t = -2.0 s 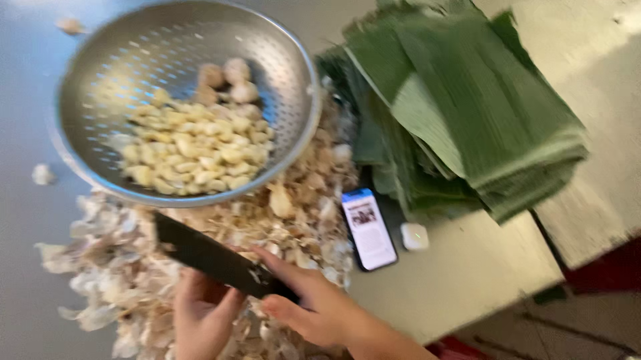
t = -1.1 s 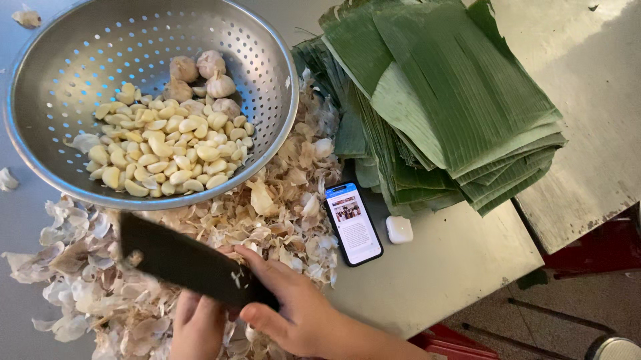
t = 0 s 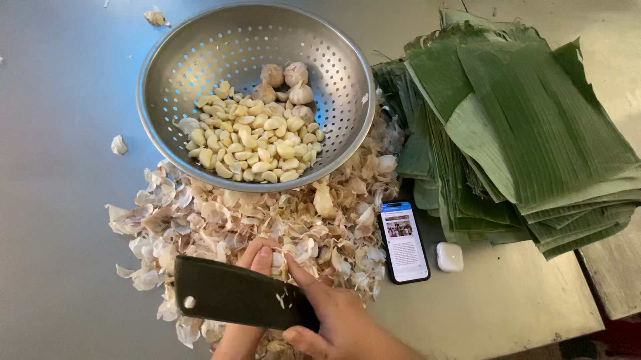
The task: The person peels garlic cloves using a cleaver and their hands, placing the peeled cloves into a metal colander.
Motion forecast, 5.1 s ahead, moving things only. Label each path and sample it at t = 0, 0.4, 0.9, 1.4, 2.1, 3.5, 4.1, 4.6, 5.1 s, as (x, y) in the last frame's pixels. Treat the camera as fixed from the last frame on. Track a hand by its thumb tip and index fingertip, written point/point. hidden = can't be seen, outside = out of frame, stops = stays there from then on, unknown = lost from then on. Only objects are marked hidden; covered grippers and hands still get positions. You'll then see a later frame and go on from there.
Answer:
black cleaver: (245, 294) (249, 296) (247, 283) (265, 266) (245, 285) (325, 226) (339, 212) (299, 232) (277, 264)
bunch of garlic cloves: (278, 260) (278, 264) (284, 264) (291, 266) (274, 265) (296, 269) (286, 247) (275, 256) (299, 258)
left hand: (264, 247)/(278, 250) (261, 252)/(278, 254) (271, 256)/(280, 258) (296, 281)/(285, 263) (259, 254)/(273, 255) (279, 250)/(300, 252) (286, 261)/(285, 230) (275, 266)/(276, 245) (289, 276)/(289, 257)
right hand: (290, 334)/(295, 258) (299, 332)/(296, 264) (302, 331)/(303, 258) (318, 323)/(303, 267) (297, 329)/(293, 258) (358, 247)/(333, 302) (365, 243)/(328, 277) (339, 275)/(329, 229) (328, 310)/(321, 239)

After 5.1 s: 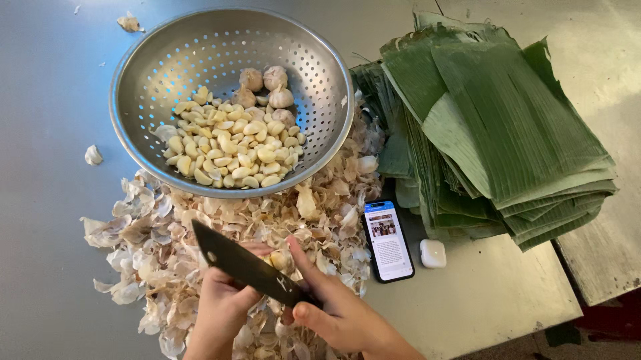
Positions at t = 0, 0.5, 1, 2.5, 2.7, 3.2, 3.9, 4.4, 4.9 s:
black cleaver: (251, 267) (260, 250) (267, 237) (297, 258) (311, 266) (253, 250) (282, 222) (259, 241) (259, 238)
bunch of garlic cloves: (275, 261) (254, 269) (254, 269) (251, 276) (231, 273) (246, 276) (234, 258) (242, 264) (250, 270)
left hand: (266, 279)/(265, 260) (253, 277)/(256, 259) (268, 273)/(267, 246) (259, 274)/(253, 261) (241, 276)/(230, 251) (267, 271)/(257, 253) (234, 266)/(234, 249) (266, 275)/(267, 256) (263, 269)/(253, 242)
right hand: (300, 308)/(296, 241) (322, 284)/(279, 262) (318, 275)/(277, 251) (318, 280)/(290, 243) (324, 270)/(297, 239) (300, 294)/(279, 249) (314, 276)/(302, 236) (297, 289)/(284, 242) (299, 282)/(283, 241)

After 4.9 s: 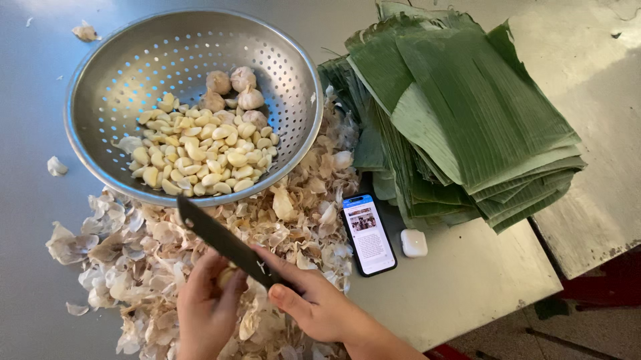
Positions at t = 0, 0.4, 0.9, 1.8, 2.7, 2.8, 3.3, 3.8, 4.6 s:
black cleaver: (228, 244) (232, 245) (262, 234) (265, 213) (240, 238) (234, 244) (229, 253) (255, 242) (229, 251)
bunch of garlic cloves: (226, 277) (228, 274) (243, 267) (203, 227) (241, 268) (238, 270) (261, 262) (248, 271) (225, 287)
left hand: (241, 275)/(228, 248) (243, 272)/(232, 260) (237, 273)/(246, 261) (201, 236)/(212, 232) (254, 269)/(255, 244) (252, 269)/(250, 246) (252, 275)/(250, 251) (238, 279)/(236, 249) (248, 282)/(238, 275)
right hand: (272, 286)/(256, 245) (279, 289)/(255, 253) (302, 258)/(273, 301) (299, 261)/(281, 232) (283, 289)/(272, 239) (282, 294)/(271, 239) (281, 298)/(257, 247) (297, 271)/(271, 295) (280, 294)/(254, 262)

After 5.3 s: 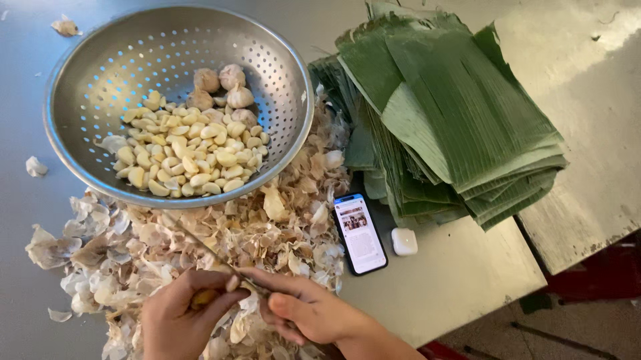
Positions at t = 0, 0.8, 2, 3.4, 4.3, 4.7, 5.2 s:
black cleaver: (215, 255) (220, 258) (240, 231) (238, 247) (194, 266) (194, 266) (227, 224)
bunch of garlic cloves: (208, 295) hidden (207, 272) (207, 258) (227, 273) (190, 267) (174, 265)
left hand: (237, 294)/(223, 280) (234, 270)/(231, 241) (214, 275)/(200, 266) (201, 266)/(205, 250) (229, 280)/(228, 263) (191, 274)/(187, 260) (173, 275)/(166, 256)
right hand: (277, 290)/(241, 269) (277, 290)/(262, 246) (281, 274)/(269, 240) (273, 286)/(272, 242) (337, 255)/(348, 234) (258, 291)/(259, 251) (264, 300)/(270, 243)

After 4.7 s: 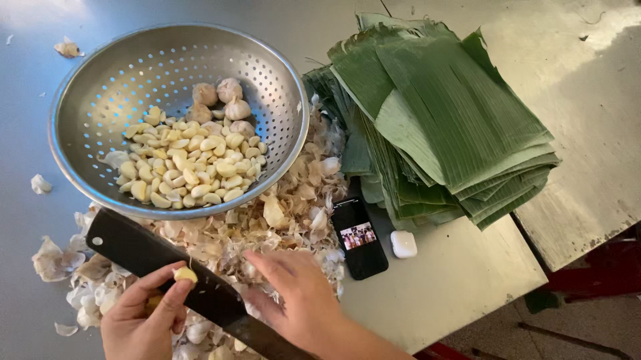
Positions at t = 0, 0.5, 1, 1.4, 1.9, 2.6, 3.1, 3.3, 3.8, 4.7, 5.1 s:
black cleaver: (166, 264) (215, 230) (196, 237) (194, 238) (189, 250) (205, 251) (224, 215) (201, 233) (203, 232) (195, 240) (227, 224)
bunch of garlic cloves: (183, 276) (166, 274) (203, 298) hidden hidden (223, 285) (211, 275) (221, 270) (234, 271) (230, 276) (224, 259)
left hand: (185, 283)/(180, 269) (166, 284)/(158, 266) (221, 288)/(220, 274) (215, 286)/(219, 270) (213, 284)/(213, 276) (216, 294)/(220, 272) (206, 282)/(212, 262) (212, 280)/(212, 260) (223, 275)/(227, 267) (227, 282)/(238, 265) (221, 264)/(228, 247)
right hand: (250, 296)/(250, 255) (257, 305)/(262, 248) (259, 298)/(237, 266) (256, 304)/(235, 263) (256, 310)/(237, 267) (270, 299)/(238, 271) (277, 274)/(263, 246) (269, 278)/(249, 256) (262, 289)/(250, 255) (265, 289)/(235, 271) (282, 272)/(249, 265)

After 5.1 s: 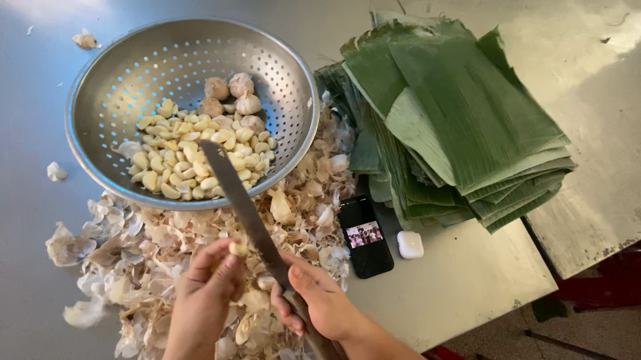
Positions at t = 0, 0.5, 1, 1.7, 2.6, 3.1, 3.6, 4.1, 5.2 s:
black cleaver: (246, 212) (326, 212) (263, 242) (227, 242) (251, 217) (304, 218) (233, 240) (216, 242) (215, 257)
bunch of garlic cloves: (238, 249) (205, 244) (265, 287) hidden (251, 274) (260, 265) (242, 273) (251, 263) hidden
left hand: (235, 254)/(243, 238) (207, 220)/(203, 201) (268, 296)/(266, 280) (252, 283)/(251, 267) (258, 276)/(254, 261) (259, 279)/(256, 262) (243, 276)/(249, 266) (240, 278)/(239, 258) (251, 287)/(240, 269)
right hand: (296, 265)/(262, 256) (331, 270)/(343, 229) (296, 323)/(296, 268) (282, 307)/(277, 254) (300, 280)/(285, 249) (324, 273)/(328, 236) (278, 295)/(283, 250) (274, 297)/(261, 248) (270, 313)/(266, 260)

